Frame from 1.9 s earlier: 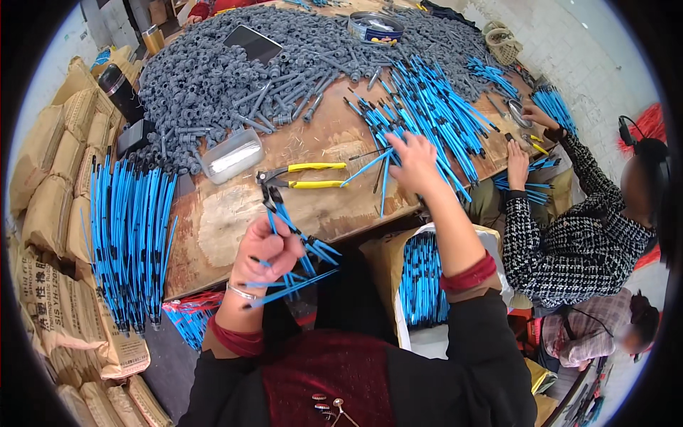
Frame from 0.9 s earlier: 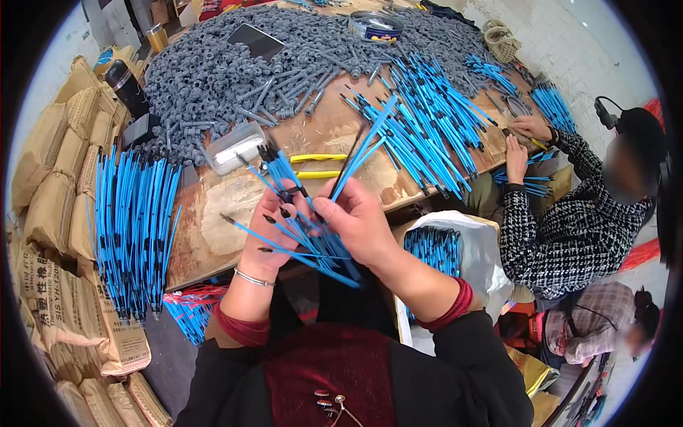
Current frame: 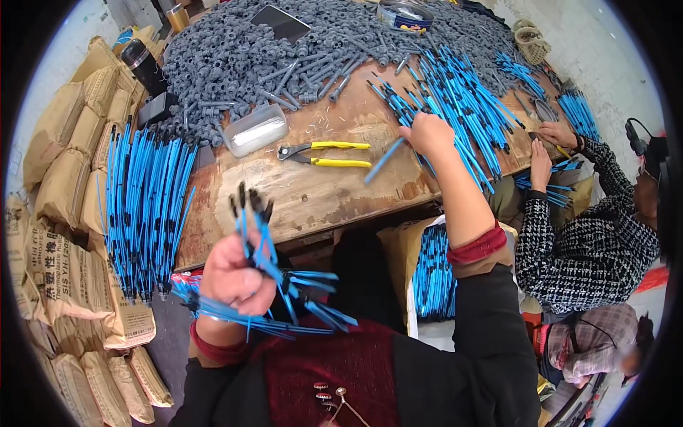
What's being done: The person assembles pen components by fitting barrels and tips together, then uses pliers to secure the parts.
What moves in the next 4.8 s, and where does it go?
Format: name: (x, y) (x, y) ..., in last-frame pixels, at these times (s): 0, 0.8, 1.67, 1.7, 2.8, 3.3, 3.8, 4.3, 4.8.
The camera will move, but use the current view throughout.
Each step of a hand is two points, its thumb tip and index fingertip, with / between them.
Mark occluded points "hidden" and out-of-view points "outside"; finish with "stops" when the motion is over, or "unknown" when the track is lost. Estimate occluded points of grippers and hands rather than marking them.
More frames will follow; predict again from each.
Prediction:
bundle of blue ribs with black tips: (273, 267) (285, 216) (285, 223) (285, 223) (275, 219) (284, 230) (279, 229) (274, 239) (287, 225)
blue rib with black joints: (411, 120) (407, 113) (423, 41) (423, 41) (412, 67) (296, 205) (303, 208) hidden hidden
blue rib with black joints: hidden hidden (403, 140) (403, 140) (403, 140) (403, 140) (403, 140) (403, 140) (405, 116)
left hand: (252, 286)/(267, 256) (272, 217)/(282, 207) (267, 196)/(276, 188) (265, 196)/(274, 188) (265, 199)/(270, 190) (249, 190)/(260, 184) (274, 210)/(281, 200) (279, 239)/(281, 222) (283, 221)/(283, 205)
right hand: (406, 127)/(420, 126) (396, 119)/(406, 117) (430, 33)/(435, 44) (425, 46)/(428, 60) (423, 100)/(419, 85) (322, 229)/(317, 217) (329, 241)/(322, 233) (374, 158)/(376, 149) (401, 127)/(411, 122)

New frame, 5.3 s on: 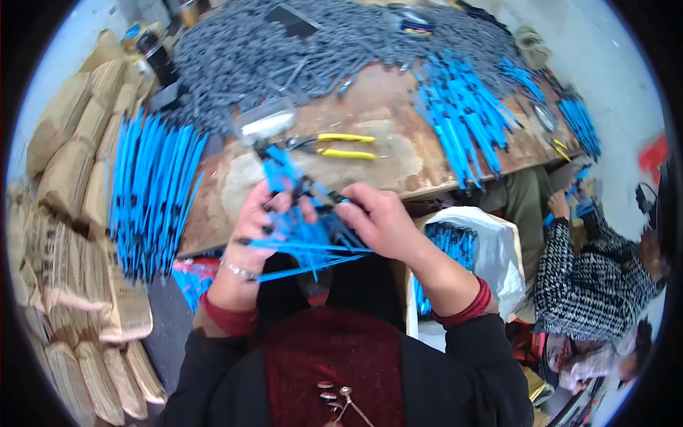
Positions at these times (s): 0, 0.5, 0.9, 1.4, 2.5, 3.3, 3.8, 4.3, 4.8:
bundle of blue ribs with black tips: (297, 208) (294, 232) (299, 245) (278, 241) (277, 218) (279, 226) (288, 227) (291, 258) (290, 227)
yellow-handled pliers: (331, 146) (331, 146) (331, 146) (348, 143) (351, 138) stops
left hand: (288, 195)/(294, 178) (299, 228)/(300, 212) (304, 231)/(308, 217) (270, 231)/(272, 225) (282, 219)/(289, 213) (290, 226)/(296, 218) (290, 232)/(297, 229) (265, 236)/(271, 239) (292, 217)/(302, 212)
right hand: (342, 210)/(344, 202) (327, 239)/(326, 231) (279, 217)/(266, 182) (291, 172)/(292, 152) (287, 112)/(284, 110) (272, 169)/(272, 157) (271, 223)/(272, 204) (252, 233)/(256, 225) (294, 192)/(294, 164)

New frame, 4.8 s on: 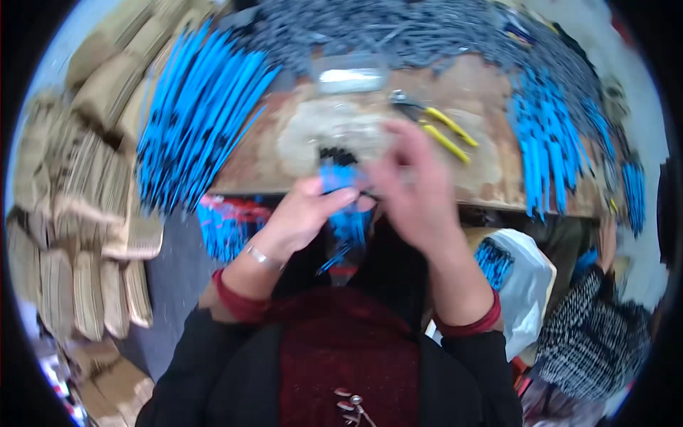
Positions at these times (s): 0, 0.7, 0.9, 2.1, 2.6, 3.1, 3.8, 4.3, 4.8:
thin metal wire: hidden (367, 166) (368, 167) (368, 166) (364, 159) (372, 156) (370, 149) (367, 152) (356, 153)
right hand: (367, 167)/(376, 135) (397, 181)/(382, 165) (398, 184)/(382, 165) (399, 180)/(381, 161) (385, 168)/(379, 157) (396, 168)/(386, 151) (391, 158)/(382, 146) (391, 163)/(382, 150) (379, 160)/(373, 148)

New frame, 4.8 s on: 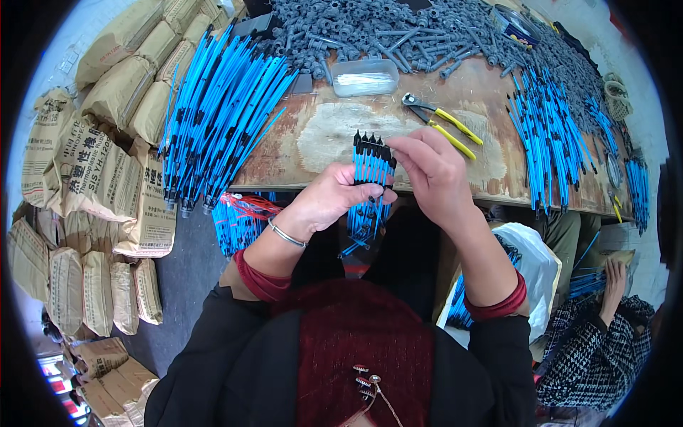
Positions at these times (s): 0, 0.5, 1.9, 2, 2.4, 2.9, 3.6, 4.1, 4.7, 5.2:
bundle of blue ribs with black tips: (370, 187) (371, 189) (371, 188) (372, 188) (371, 190) (355, 215) (362, 204) (364, 188) (366, 218) (367, 213)
thin metal wire: (380, 146) (380, 153) (384, 150) (374, 147) (371, 157) (353, 214) (360, 202) (345, 188) (365, 216) (369, 212)
left hand: (379, 188)/(389, 181) (378, 195)/(388, 187) (381, 192)/(390, 182) (382, 192)/(392, 182) (379, 197)/(389, 188) (366, 215)/(377, 205) (374, 210)/(384, 198) (373, 208)/(381, 197) (374, 218)/(386, 211) (376, 216)/(388, 208)
right hand: (401, 153)/(395, 141) (396, 160)/(391, 149) (423, 156)/(424, 131) (417, 168)/(416, 140) (366, 264)/(366, 211) (426, 91)/(418, 80) (379, 57)/(380, 62) (347, 290)/(354, 285) (433, 211)/(434, 207) (425, 200)/(428, 189)

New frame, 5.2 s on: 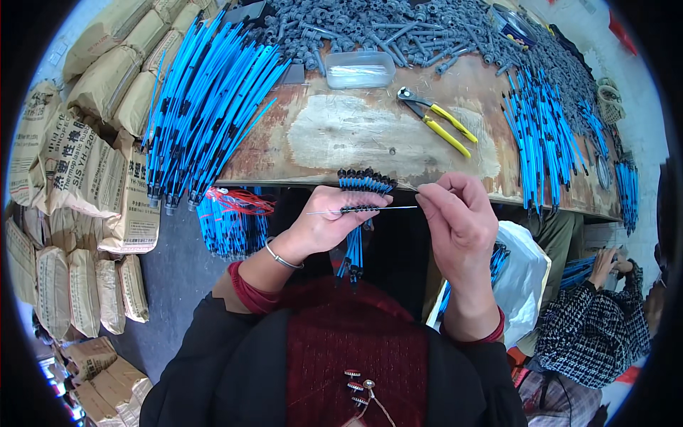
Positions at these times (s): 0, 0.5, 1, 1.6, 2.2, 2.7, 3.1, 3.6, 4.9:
thin metal wire: (363, 209) (365, 208) (367, 211) (364, 201) (356, 201) (360, 198) (355, 202) (350, 204) (349, 206)
thin metal wire: (410, 191) (413, 190) (406, 188) (403, 187) (406, 178) (394, 173) (387, 177) (383, 177) (367, 179)
right hand: (424, 199)/(428, 188) (426, 199)/(430, 188) (418, 196)/(421, 185) (411, 194)/(414, 179) (415, 188)/(416, 179) (416, 184)/(403, 166) (413, 181)/(395, 168) (406, 183)/(389, 169) (389, 195)/(383, 172)

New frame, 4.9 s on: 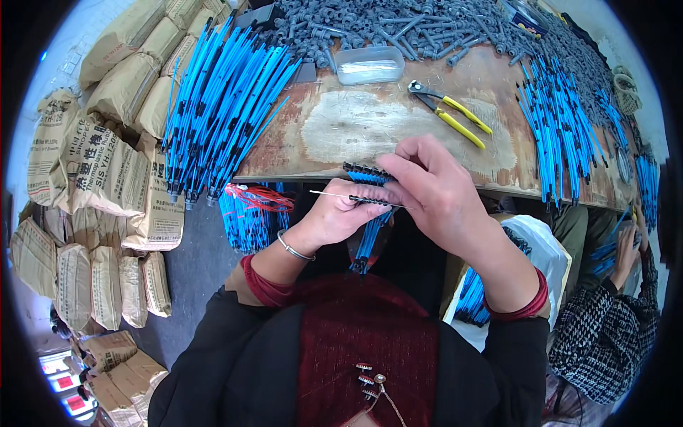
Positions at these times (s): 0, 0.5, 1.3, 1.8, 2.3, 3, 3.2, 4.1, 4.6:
bundle of blue ribs with black tips: (370, 205) (375, 205) (379, 192) (380, 187) (377, 174) (347, 117) (351, 224) (369, 217) (370, 221)
thin metal wire: (361, 199) (362, 189) (381, 179) (371, 167) (373, 151) hidden hidden (368, 295) (361, 299)
thin metal wire: (374, 170) (380, 170) (395, 150) (390, 146) (372, 130) hidden hidden (379, 257) (367, 262)
left hand: (383, 208)/(394, 201) (388, 208)/(399, 203) (390, 197)/(401, 190) (389, 192)/(402, 182) (385, 180)/(397, 175) (349, 91)/(361, 84) (362, 243)/(378, 219) (357, 247)/(381, 231) (367, 246)/(383, 226)
right hand: (397, 185)/(388, 162) (400, 184)/(392, 164) (430, 158)/(428, 147) (403, 168)/(401, 157) (412, 140)/(413, 128) (468, 156)/(463, 147) (407, 188)/(406, 184) (373, 57)/(375, 59) (393, 60)/(390, 56)

